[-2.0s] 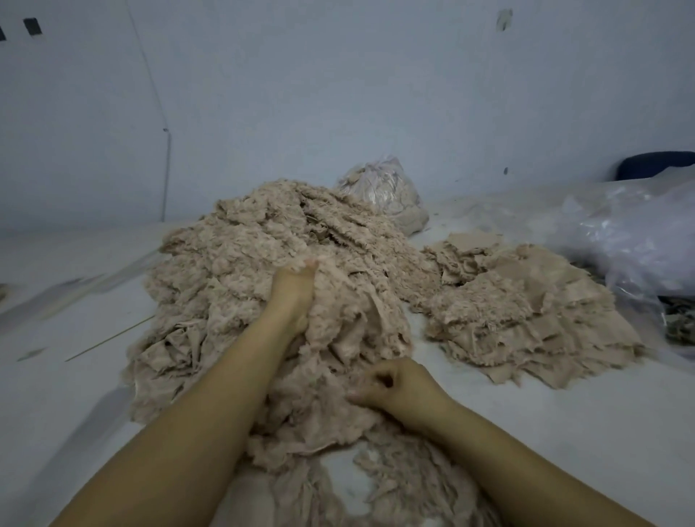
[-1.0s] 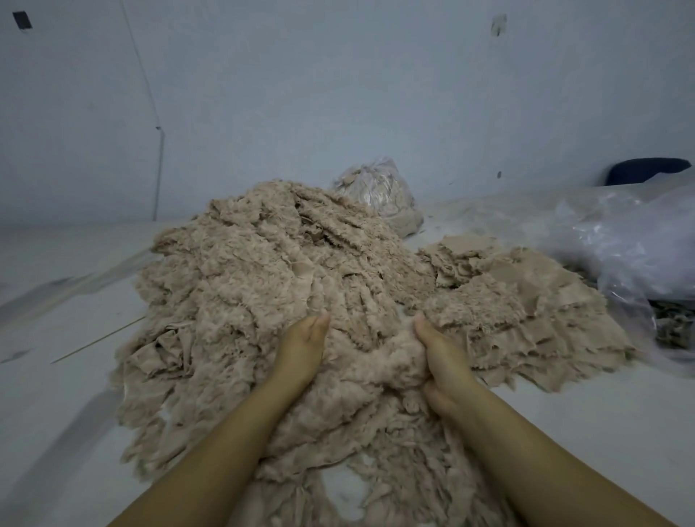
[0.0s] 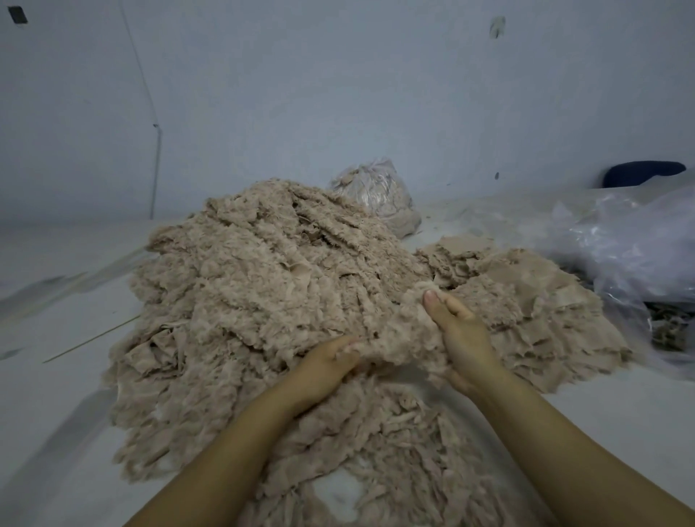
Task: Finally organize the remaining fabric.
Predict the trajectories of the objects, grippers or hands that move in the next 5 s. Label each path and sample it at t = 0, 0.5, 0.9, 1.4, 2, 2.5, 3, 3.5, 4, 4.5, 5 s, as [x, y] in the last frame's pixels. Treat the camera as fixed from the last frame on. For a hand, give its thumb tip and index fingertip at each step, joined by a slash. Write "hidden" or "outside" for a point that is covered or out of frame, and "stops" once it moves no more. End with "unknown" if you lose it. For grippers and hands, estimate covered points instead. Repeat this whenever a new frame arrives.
tattered beige plush fabric sheet: [326, 418] [326, 419] [321, 423] [321, 423] [312, 419] [315, 413] [332, 411] [305, 425] [335, 422] [344, 418] [331, 403]
beige plush fabric piece: [407, 337] [426, 327] [377, 373] [369, 355] [468, 318] [468, 318] [468, 318] [468, 318] [468, 318] [468, 318] hidden
beige plush fabric piece: hidden hidden hidden hidden hidden [375, 403] [395, 380] [373, 384] [392, 374] [393, 357] [457, 344]
left hand: [365, 352]/[372, 342] [359, 332]/[368, 336] [351, 329]/[361, 319] [345, 314]/[346, 323] [345, 353]/[343, 357] [349, 351]/[337, 369] [378, 333]/[368, 335] [363, 333]/[354, 342] [393, 372]/[391, 353] [364, 337]/[349, 357] [339, 339]/[336, 361]
right hand: [423, 293]/[418, 288] [420, 296]/[408, 300] [389, 321]/[390, 341] [396, 317]/[388, 324] [329, 387]/[346, 393] [355, 335]/[368, 356] [382, 333]/[390, 317] [377, 340]/[369, 346] [381, 326]/[376, 346] [416, 313]/[416, 324] [464, 315]/[461, 318]

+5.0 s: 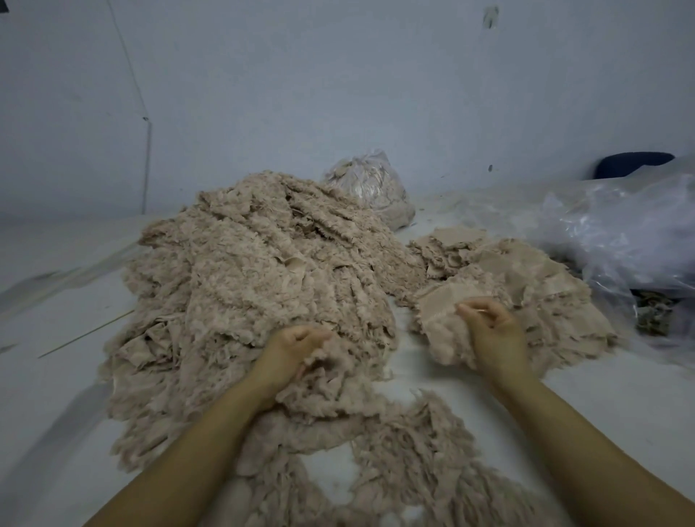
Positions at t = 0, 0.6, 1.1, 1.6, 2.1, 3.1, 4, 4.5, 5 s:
tattered beige plush fabric sheet: [326, 391] [333, 408] [328, 420] [326, 419] [337, 405] [337, 410] [335, 408] [338, 407] [336, 402]
beige plush fabric piece: [447, 331] [459, 303] [459, 303] [459, 303] [459, 303] [459, 303] [459, 303] [459, 303] hidden
beige plush fabric piece: hidden [359, 343] [356, 363] [358, 358] [372, 332] [379, 333] [381, 336] [384, 330] [428, 317]
left hand: [333, 330]/[330, 351] [345, 321]/[356, 322] [353, 319]/[352, 334] [350, 311]/[354, 328] [342, 320]/[348, 330] [342, 335]/[346, 343] [353, 335]/[349, 341] [349, 349]/[361, 341] [330, 357]/[329, 339]
right hand: [455, 304]/[453, 307] [408, 309]/[408, 305] [371, 313]/[375, 332] [375, 329]/[370, 334] [395, 309]/[395, 327] [419, 312]/[410, 316] [420, 307]/[410, 316] [425, 308]/[415, 311] [450, 290]/[441, 298]

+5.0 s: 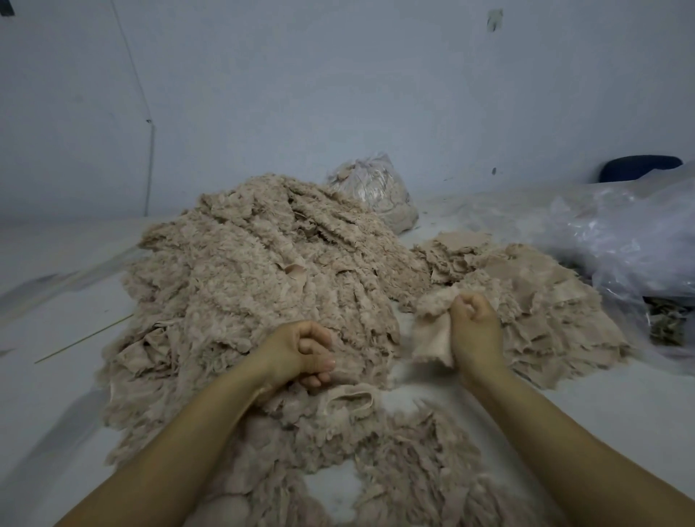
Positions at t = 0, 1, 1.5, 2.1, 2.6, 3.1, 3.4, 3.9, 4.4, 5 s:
tattered beige plush fabric sheet: [339, 413] [334, 412] [336, 418] [321, 405] [324, 423] [342, 413] [351, 425] [301, 421] [311, 469] [344, 461]
beige plush fabric piece: [434, 326] [450, 324] [495, 325] [501, 343] stops
beige plush fabric piece: hidden hidden hidden [383, 378] [401, 372] [397, 333] [446, 336] [465, 364] [488, 397] [488, 397]
left hand: [332, 366]/[332, 347] [340, 354]/[337, 365] [336, 382]/[344, 398] [339, 325]/[340, 335] [353, 364]/[344, 349] [359, 335]/[370, 347] [347, 360]/[355, 363] [308, 341]/[289, 360] [307, 423]/[312, 380] [299, 303]/[303, 323]
right hand: [456, 297]/[447, 306] [399, 340]/[403, 319] [462, 339]/[480, 351] [391, 369]/[377, 362] [415, 338]/[406, 326] [433, 326]/[421, 309] [448, 321]/[428, 311] [342, 421]/[386, 448] [350, 354]/[351, 369] [358, 364]/[368, 370]

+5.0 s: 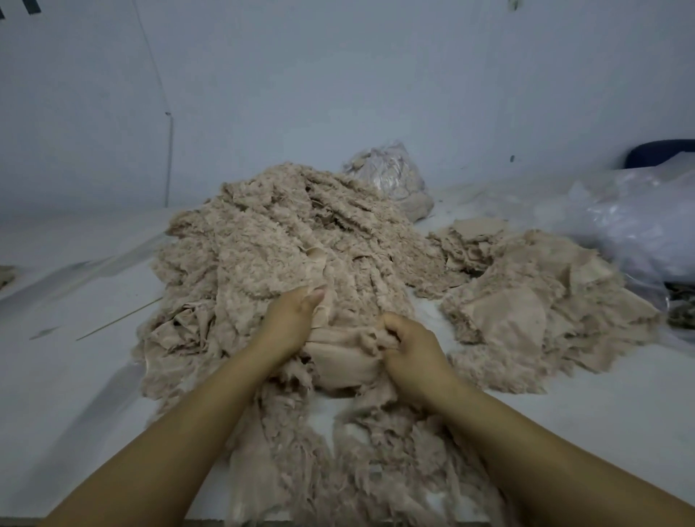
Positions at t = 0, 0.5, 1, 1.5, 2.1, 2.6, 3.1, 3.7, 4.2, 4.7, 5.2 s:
tattered beige plush fabric sheet: [364, 429] [383, 426] [389, 433] [393, 424] [394, 423] [387, 418] [397, 429] [375, 405] [363, 400] [365, 397] [370, 401]
beige plush fabric piece: [345, 356] [390, 334] [406, 340] [365, 327] [336, 316] [351, 323] [406, 332] [498, 311] [498, 311] [498, 311] hidden
beige plush fabric piece: hidden hidden hidden hidden hidden hidden hidden [386, 342] [365, 333] [403, 340] [434, 319]
left hand: [320, 285]/[323, 304] [333, 297]/[322, 315] [371, 325]/[371, 346] [353, 286]/[356, 291] [323, 269]/[332, 273] [357, 275]/[361, 282] [401, 343]/[387, 355] [373, 355]/[371, 336] [359, 327]/[361, 332] [345, 288]/[338, 315] [372, 354]/[364, 371]
right hand: [377, 341]/[387, 345] [404, 301]/[411, 317] [420, 289]/[428, 291] [417, 334]/[421, 351] [389, 366]/[384, 363] [376, 346]/[376, 335] [424, 282]/[420, 281] [399, 335]/[401, 324] [385, 328]/[403, 330] [419, 314]/[432, 326] [455, 294]/[451, 304]

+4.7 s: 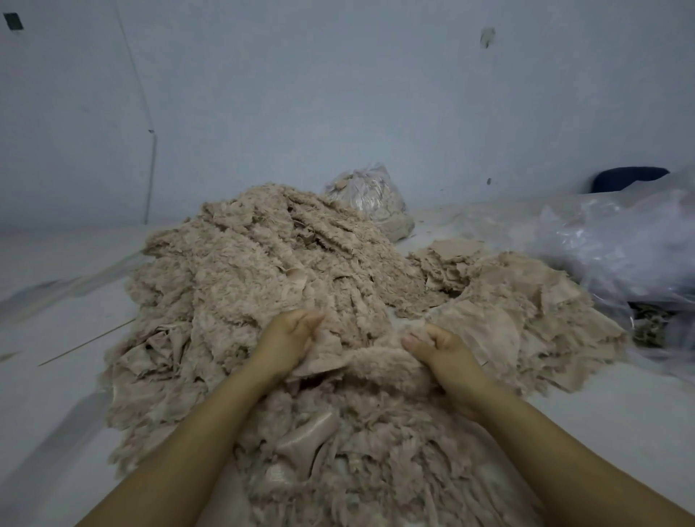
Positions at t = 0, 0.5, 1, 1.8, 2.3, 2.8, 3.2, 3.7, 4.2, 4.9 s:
tattered beige plush fabric sheet: [342, 424] [348, 427] [349, 429] [347, 422] [332, 438] [340, 437] [342, 440] [345, 441] [360, 446] [352, 435]
beige plush fabric piece: [380, 364] [411, 341] [469, 335] hidden hidden hidden hidden hidden hidden hidden
beige plush fabric piece: hidden hidden [372, 341] [425, 325] [466, 339] [466, 339] [466, 339] [466, 339] [466, 339] hidden
beige plush fabric piece: hidden hidden hidden hidden [331, 377] [351, 366] [361, 378] [369, 368] [391, 334] [411, 346]
left hand: [323, 310]/[316, 338] [350, 378]/[342, 395] [362, 333]/[369, 326] [344, 355]/[356, 347] [330, 351]/[329, 356] [350, 321]/[348, 339] [370, 328]/[360, 355] [367, 328]/[349, 353] [402, 345]/[403, 361] [388, 344]/[374, 320]
right hand: [397, 336]/[410, 349] [432, 316]/[428, 326] [378, 357]/[378, 338] [432, 305]/[432, 300] [349, 378]/[355, 349] [352, 342]/[356, 349] [363, 339]/[367, 351] [371, 319]/[368, 322] [409, 310]/[409, 314] [426, 309]/[418, 316]

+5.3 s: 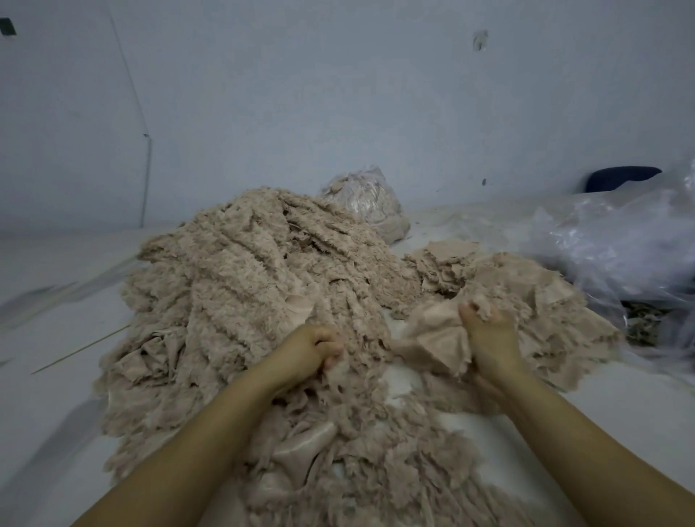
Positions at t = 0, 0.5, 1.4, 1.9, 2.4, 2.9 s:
tattered beige plush fabric sheet: [342, 424] [336, 420] [347, 427] [348, 437] [354, 442] [362, 439]
beige plush fabric piece: [437, 337] [460, 339] [460, 339] [460, 339] hidden hidden
beige plush fabric piece: hidden [352, 349] [354, 352] [356, 370] [411, 371] [453, 338]
left hand: [342, 341]/[335, 358] [356, 315]/[363, 317] [333, 322]/[326, 341] [357, 345]/[344, 362] [384, 369]/[385, 361] [391, 387]/[380, 386]
right hand: [457, 304]/[450, 309] [347, 346]/[354, 353] [374, 331]/[383, 348] [365, 346]/[376, 366] [430, 338]/[453, 321] [454, 304]/[460, 305]

